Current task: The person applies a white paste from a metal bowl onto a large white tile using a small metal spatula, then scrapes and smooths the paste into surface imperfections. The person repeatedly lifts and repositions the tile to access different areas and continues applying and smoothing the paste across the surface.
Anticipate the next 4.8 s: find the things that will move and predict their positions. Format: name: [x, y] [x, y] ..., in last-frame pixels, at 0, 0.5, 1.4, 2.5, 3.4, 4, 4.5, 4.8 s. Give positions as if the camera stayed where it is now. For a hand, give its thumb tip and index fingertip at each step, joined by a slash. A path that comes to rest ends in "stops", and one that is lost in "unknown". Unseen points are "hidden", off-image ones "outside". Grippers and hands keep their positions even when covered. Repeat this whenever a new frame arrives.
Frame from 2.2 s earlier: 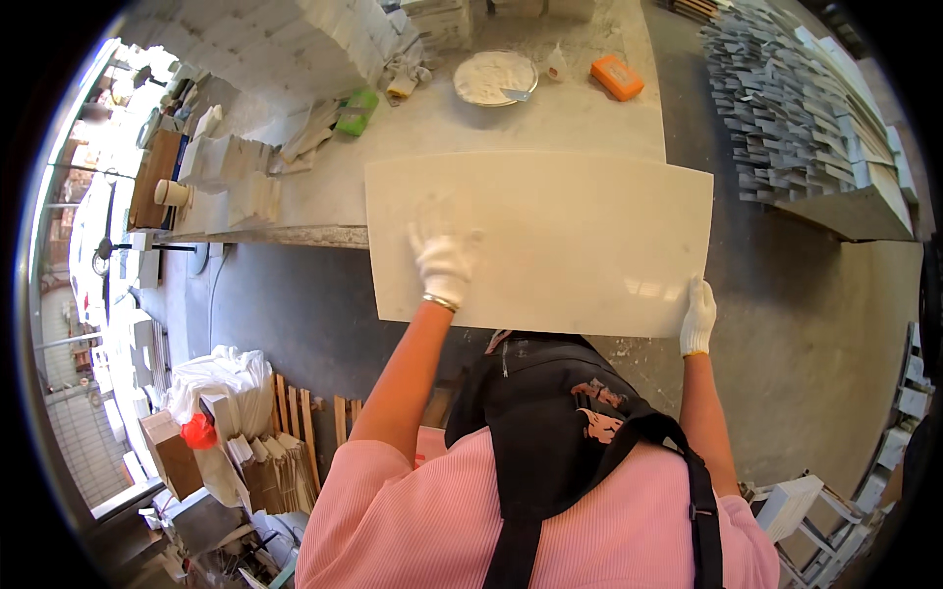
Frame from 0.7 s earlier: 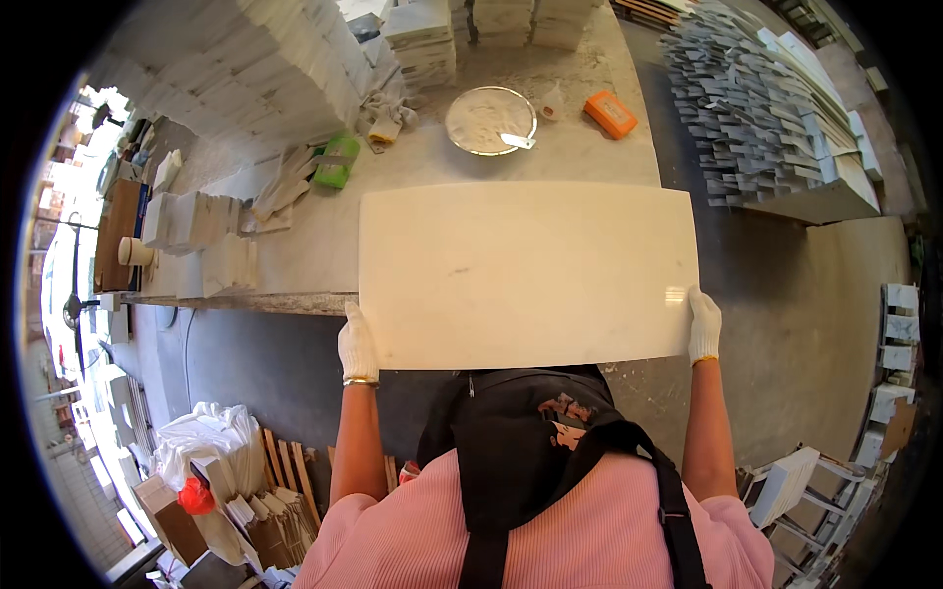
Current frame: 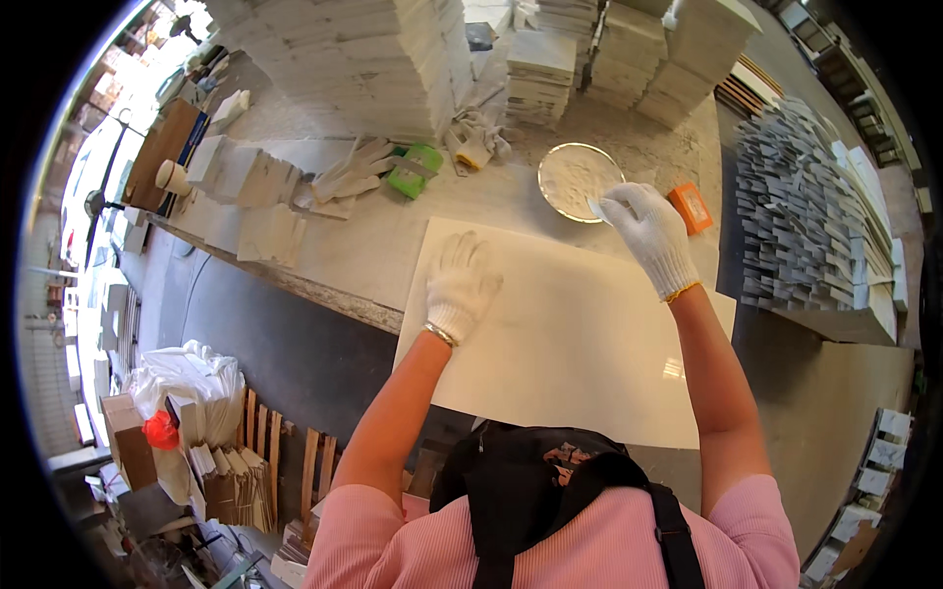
flat metal scraper blade: hidden hidden [607, 179] [607, 180] [602, 277] [605, 268] stops
right hand: [607, 207]/[611, 204] [420, 175]/[431, 160] [626, 187]/[620, 182] [629, 191]/[620, 186] [623, 287]/[616, 280] [620, 275]/[616, 270] [620, 275]/[620, 263] [623, 286]/[622, 270]

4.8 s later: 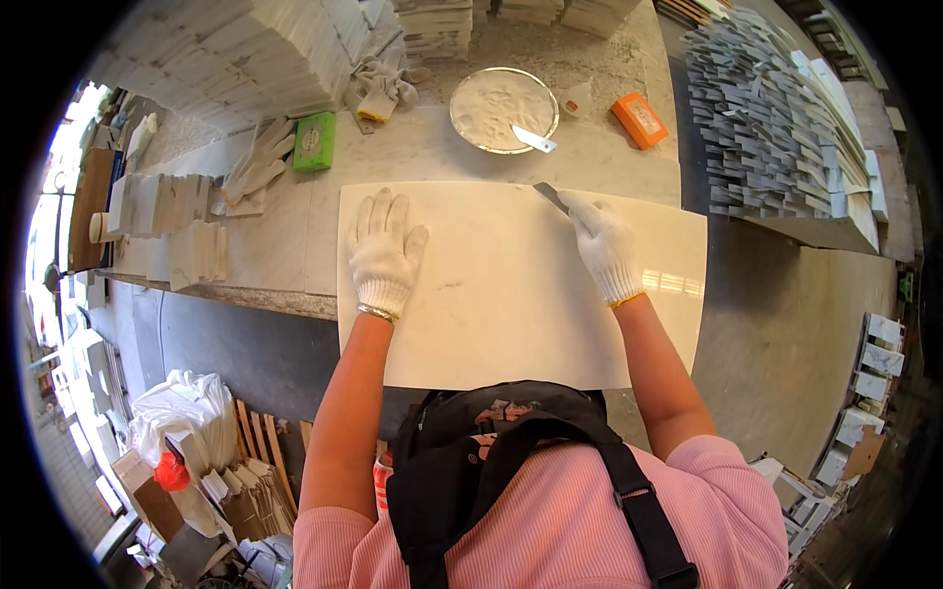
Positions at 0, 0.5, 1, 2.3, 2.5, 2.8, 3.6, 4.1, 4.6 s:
flat metal scraper blade: [554, 199] [530, 192] [542, 195] [464, 263] [414, 273] stops
small translucent glue bottle: [581, 96] [581, 96] [581, 96] [581, 96] [581, 96] [581, 98] [553, 203] [540, 197] [537, 195]
right hand: [572, 216]/[568, 199] [543, 218]/[539, 193] [546, 220]/[543, 188] [494, 279]/[497, 236] [576, 166]/[590, 148] [570, 110]/[581, 93] [563, 215]/[563, 194] stops

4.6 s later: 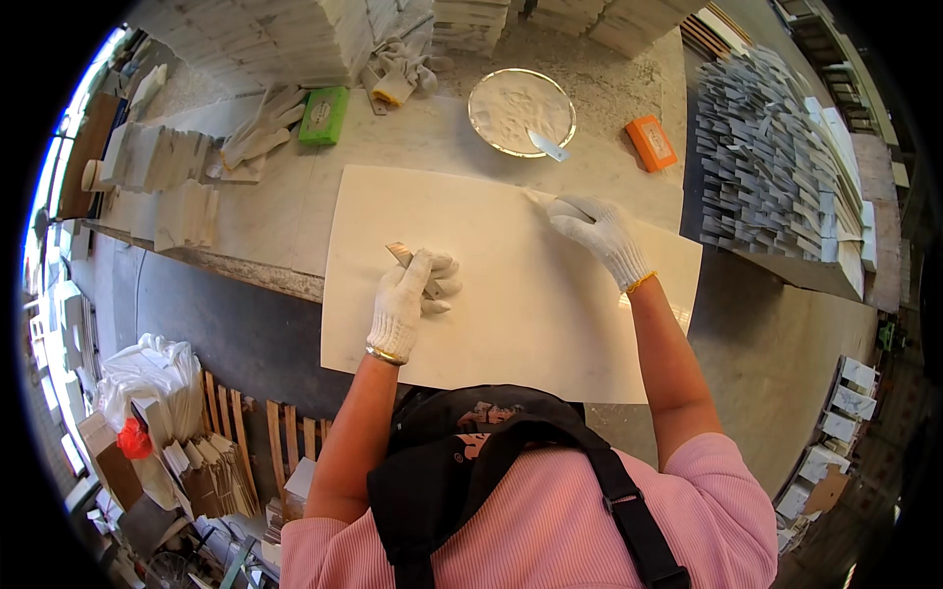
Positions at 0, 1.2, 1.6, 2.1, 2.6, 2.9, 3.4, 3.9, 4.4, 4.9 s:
flat metal scraper blade: [410, 264] [407, 265] [407, 265] [408, 256] [471, 259] [499, 269] [617, 259] [609, 257] [623, 260] [631, 261]
small translucent glue bottle: [542, 202] [569, 203] [629, 127] [588, 110] [597, 107] stops
left hand: [423, 248]/[443, 260] [422, 248]/[442, 261] [421, 252]/[442, 263] [420, 246]/[441, 256] [484, 252]/[497, 234] [510, 264]/[524, 244] [483, 254]/[476, 209] [512, 280]/[530, 242] [516, 262]/[530, 220] [516, 237]/[522, 195]
right hand: [561, 219]/[561, 206] [576, 215]/[573, 197] [620, 141]/[623, 132] [596, 121]/[604, 109] [509, 281]/[503, 263] [526, 303]/[520, 285] [613, 281]/[607, 278] [608, 281]/[602, 273] [619, 283]/[615, 273] [626, 282]/[623, 274]

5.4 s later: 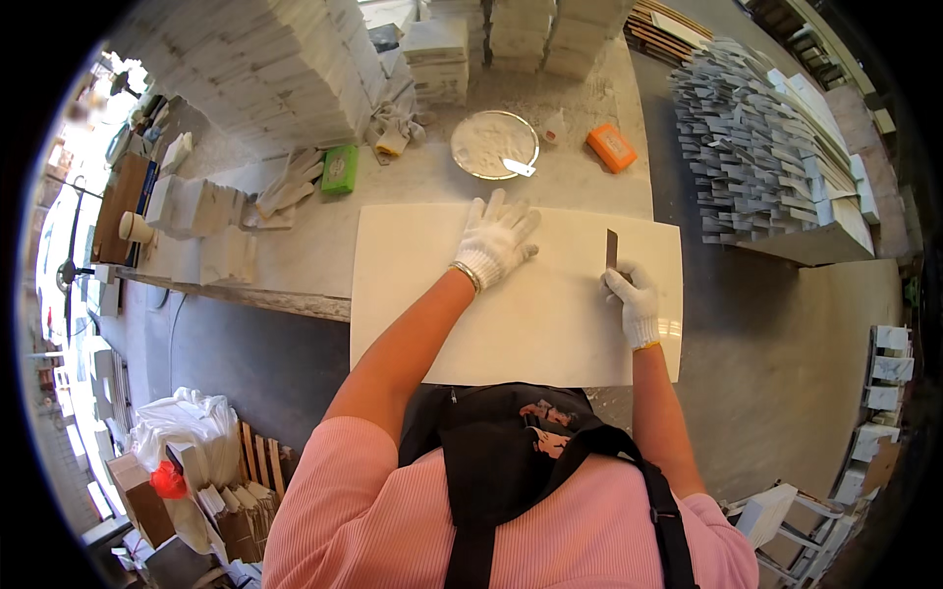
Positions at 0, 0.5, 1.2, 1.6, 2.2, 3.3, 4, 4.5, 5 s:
flat metal scraper blade: [611, 253] [608, 253] [588, 268] [579, 236] [550, 233] [527, 224] [530, 225] [527, 223] [557, 228]
left hand: [530, 251]/[531, 214] [534, 254]/[519, 211] [498, 250]/[485, 215] [514, 255]/[555, 262] [423, 241]/[408, 210] [425, 244]/[408, 211] [423, 244]/[409, 211] [425, 244]/[410, 212] [422, 238]/[400, 209]
right hand: [611, 272]/[609, 268] [607, 275]/[604, 272] [591, 282]/[585, 284] [576, 259]/[560, 256] [555, 249]/[556, 236] [530, 239]/[532, 218] [531, 240]/[532, 219] [528, 233]/[527, 217] [559, 246]/[568, 223]

